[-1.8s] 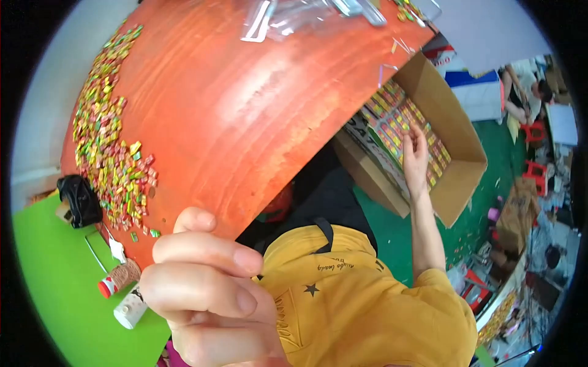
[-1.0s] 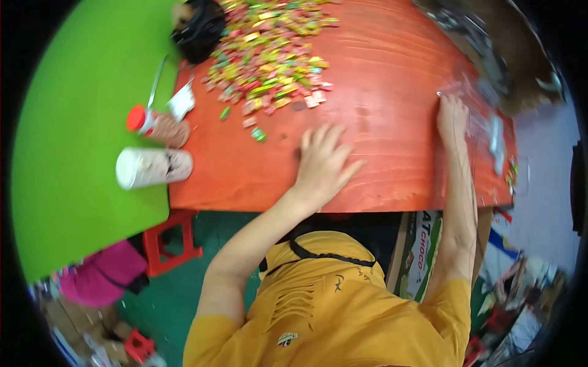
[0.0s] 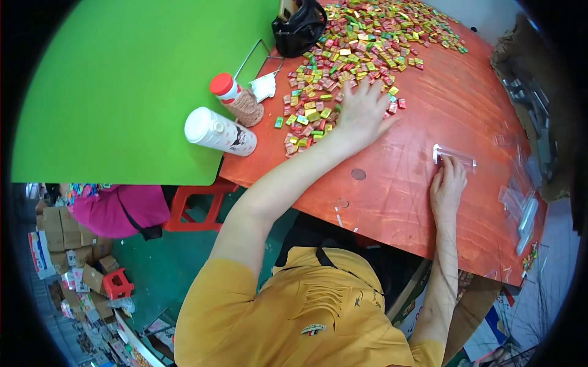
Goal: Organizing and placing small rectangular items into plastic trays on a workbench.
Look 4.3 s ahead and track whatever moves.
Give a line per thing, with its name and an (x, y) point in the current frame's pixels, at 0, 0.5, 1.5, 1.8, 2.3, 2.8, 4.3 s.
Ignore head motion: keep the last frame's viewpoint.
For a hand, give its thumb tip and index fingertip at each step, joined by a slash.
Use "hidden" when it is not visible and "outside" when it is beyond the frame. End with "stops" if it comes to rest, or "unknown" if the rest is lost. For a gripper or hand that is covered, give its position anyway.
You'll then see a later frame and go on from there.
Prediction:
clear plastic tray: (454, 158) (458, 161) (454, 158) (455, 158) (454, 158) (450, 160) (412, 192)
bunch of small colorful wrapped candies: (331, 96) (334, 106) (329, 114) (327, 118) stops
left hand: (393, 125)/(383, 100) (387, 108)/(379, 83) (369, 107)/(371, 88) (353, 162)/(344, 130) (356, 181)/(359, 158) (422, 173)/(419, 173) (421, 169)/(420, 162)
right hand: (443, 169)/(444, 156) (442, 172)/(443, 162) (439, 167)/(440, 157) (441, 165)/(443, 155) (448, 167)/(449, 152) (447, 168)/(449, 168) (458, 187)/(460, 179)

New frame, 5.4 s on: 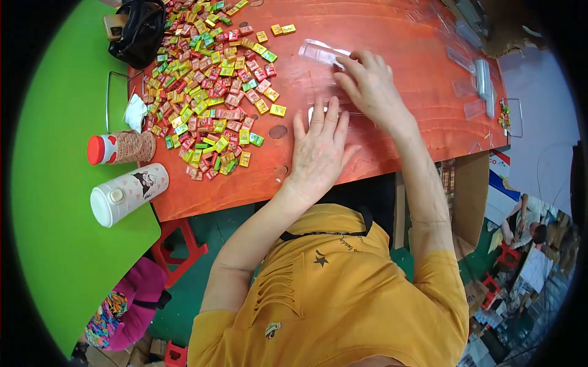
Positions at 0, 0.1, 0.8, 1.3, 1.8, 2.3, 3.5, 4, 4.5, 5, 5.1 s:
clear plastic tray: (333, 119) (333, 125) (337, 136) (346, 137) stops
clear plastic tray: (331, 99) (329, 97) (339, 112) (354, 111) stops
clear plastic tray: (327, 54) (324, 56) (342, 87) (356, 92) stops
clear plastic tray: hidden hidden hidden (459, 60) (456, 58) (373, 40) (334, 53) (348, 59) (338, 67) (330, 60) (335, 62)
clear plastic tray: (475, 108) (475, 108) (475, 108) (465, 102) (431, 125) (399, 69) (345, 33) (357, 44) (350, 51) (343, 48) (343, 48)
clear plastic tray: hidden hidden hidden hidden hidden hidden hidden hidden (361, 21) (323, 21) (323, 21)
clear plastic tray: hidden hidden hidden hidden hidden hidden hidden hidden (381, 6) (362, 9) (359, 11)
clear plastic tray: hidden hidden hidden hidden hidden hidden (424, 16) (420, 18) (382, 5) (377, 3) (375, 4)
left hand: (354, 145)/(343, 112) (355, 148)/(345, 114) (357, 148)/(347, 112) (383, 152)/(377, 122) (448, 78)/(445, 74) (351, 40)/(348, 29) (344, 70)/(341, 59) (350, 63)/(345, 48) (343, 70)/(337, 57) (342, 81)/(332, 62) (345, 81)/(334, 62)
right hand: (340, 75)/(340, 60) (335, 78)/(336, 62) (360, 105)/(358, 91) (466, 117)/(467, 103) (410, 137)/(412, 124) (404, 88)/(403, 76) (347, 43)/(344, 40) (405, 14)/(422, 15) (392, 22)/(389, 8) (374, 32)/(368, 26) (377, 24)/(373, 16)

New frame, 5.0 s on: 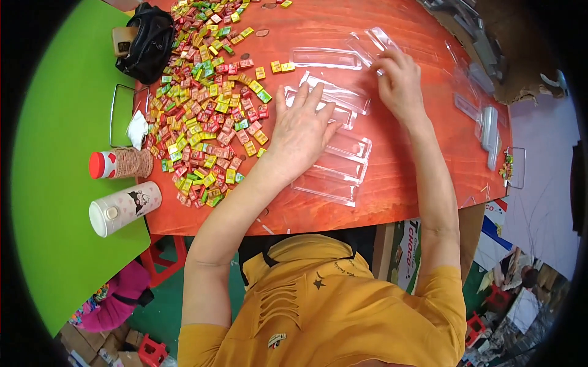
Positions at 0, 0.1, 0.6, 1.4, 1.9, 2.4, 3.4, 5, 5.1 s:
clear plastic tray: (326, 59) (326, 59) (328, 63) (328, 71) stops
clear plastic tray: (365, 51) (364, 52) (350, 39) (329, 53) stops
clear plastic tray: (384, 43) (383, 43) (376, 37) (366, 29) (363, 3) (340, 20) stops
clear plastic tray: hidden hidden hidden hidden hidden hidden (474, 128) (465, 127) (459, 127)
left hand: (336, 126)/(329, 105) (338, 127)/(331, 105) (346, 95)/(336, 72) (343, 111)/(332, 80) (325, 137)/(313, 110) (353, 138)/(332, 103) (287, 207)/(281, 189) (393, 209)/(397, 177) (395, 208)/(399, 176)
right hand: (379, 74)/(373, 67) (383, 65)/(381, 56) (370, 44)/(368, 37) (364, 32)/(372, 26) (363, 18)/(362, 6) (337, 37)/(339, 22) (443, 101)/(445, 93) (456, 137)/(456, 126) (452, 136)/(450, 127)

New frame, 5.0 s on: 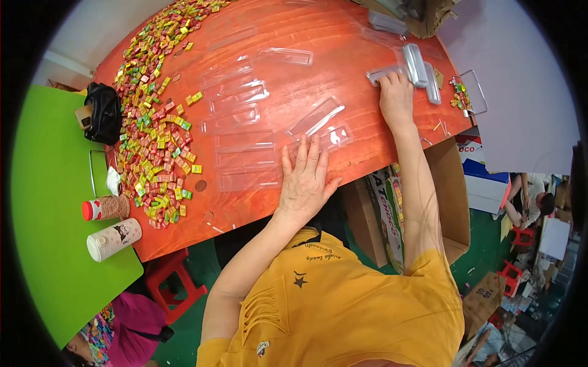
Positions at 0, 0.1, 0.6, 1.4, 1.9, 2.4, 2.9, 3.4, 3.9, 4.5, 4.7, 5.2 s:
clear plastic tray: (326, 140) (324, 140) (319, 158) stops
clear plastic tray: (315, 117) (315, 117) (321, 125) (315, 131) stops
clear plastic tray: (387, 74) (379, 77) (369, 92) (299, 85) (289, 98) (304, 98) (303, 105) stops
clear plastic tray: hidden hidden hidden hidden hidden (249, 98) (286, 101) (298, 75) (304, 79) (298, 77) (294, 82) (294, 82)
clear plastic tray: hidden hidden hidden hidden hidden hidden hidden (244, 116) (226, 112) (241, 99) (253, 78) (293, 37)
left hand: (336, 180)/(323, 148) (336, 178)/(323, 146) (336, 165)/(327, 139) (326, 97)/(300, 70) (306, 106)/(291, 92) (263, 104)/(244, 92) (275, 99)/(257, 90) (258, 102)/(242, 96) (240, 102)/(228, 97) (257, 92)/(242, 86) (265, 73)/(246, 69) (236, 51)/(234, 43)
right hand: (381, 88)/(377, 78) (375, 88)/(369, 82) (353, 92)/(355, 87) (312, 87)/(310, 87) (305, 96)/(302, 94) (305, 101)/(304, 91) (297, 95)/(306, 97) (310, 74)/(318, 69) (293, 58)/(296, 54) (300, 86)/(299, 83) (290, 78)/(288, 73) (320, 42)/(315, 37)

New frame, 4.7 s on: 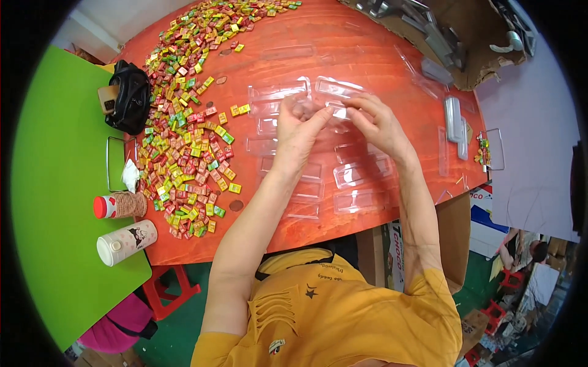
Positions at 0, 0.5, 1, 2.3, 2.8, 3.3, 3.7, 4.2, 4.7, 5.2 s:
clear plastic tray: (287, 53) (291, 50) (285, 68) hidden hidden hidden hidden hidden hidden hidden
clear plastic tray: (320, 110) (353, 68) (339, 56) hidden (352, 72) stops
clear plastic tray: (443, 151) (443, 151) (443, 151) (443, 151) (443, 151) (443, 151) (436, 149) (343, 124) (324, 46) (274, 67)
left hand: (331, 107)/(306, 93) (292, 66)/(291, 56) (264, 73)/(264, 75) (336, 164)/(335, 145) (306, 183)/(285, 156) (298, 170)/(283, 151) (349, 186)/(344, 165) (337, 117)/(326, 107) (254, 205)/(247, 191) (266, 231)/(252, 216)
right hand: (349, 115)/(347, 108) (376, 77)/(371, 70) (340, 61)/(339, 58) (380, 156)/(383, 141) (355, 163)/(364, 146) (404, 159)/(414, 149) (435, 158)/(438, 158) (355, 129)/(350, 121) (338, 48)/(337, 47) (281, 55)/(279, 51)

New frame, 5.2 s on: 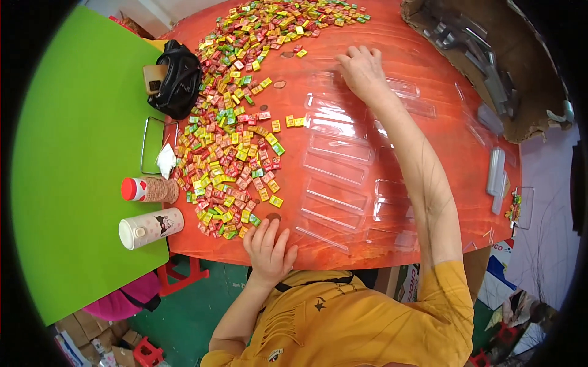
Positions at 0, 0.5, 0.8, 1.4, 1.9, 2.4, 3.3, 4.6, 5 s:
clear plastic tray: hidden hidden hidden (470, 125) (458, 143) (457, 145) (443, 137) stops
bunch of small colorful wrapped candies: (227, 170) (227, 170) (215, 168) (217, 155) stops
left hand: (295, 246)/(285, 229) (290, 217)/(282, 200) (289, 130)/(286, 113) (264, 138)/(261, 123) (262, 136)/(259, 120) (263, 133)/(258, 119) (264, 138)/(256, 122) (270, 132)/(261, 117) (257, 127)/(255, 121)
right hand: (341, 68)/(340, 64) (308, 105)/(306, 97) (342, 127)/(336, 115) (471, 138)/(474, 131) (452, 149)/(462, 142) (453, 152)/(459, 130) (463, 129)/(463, 126) (448, 156)/(454, 147) (446, 175)/(451, 167)

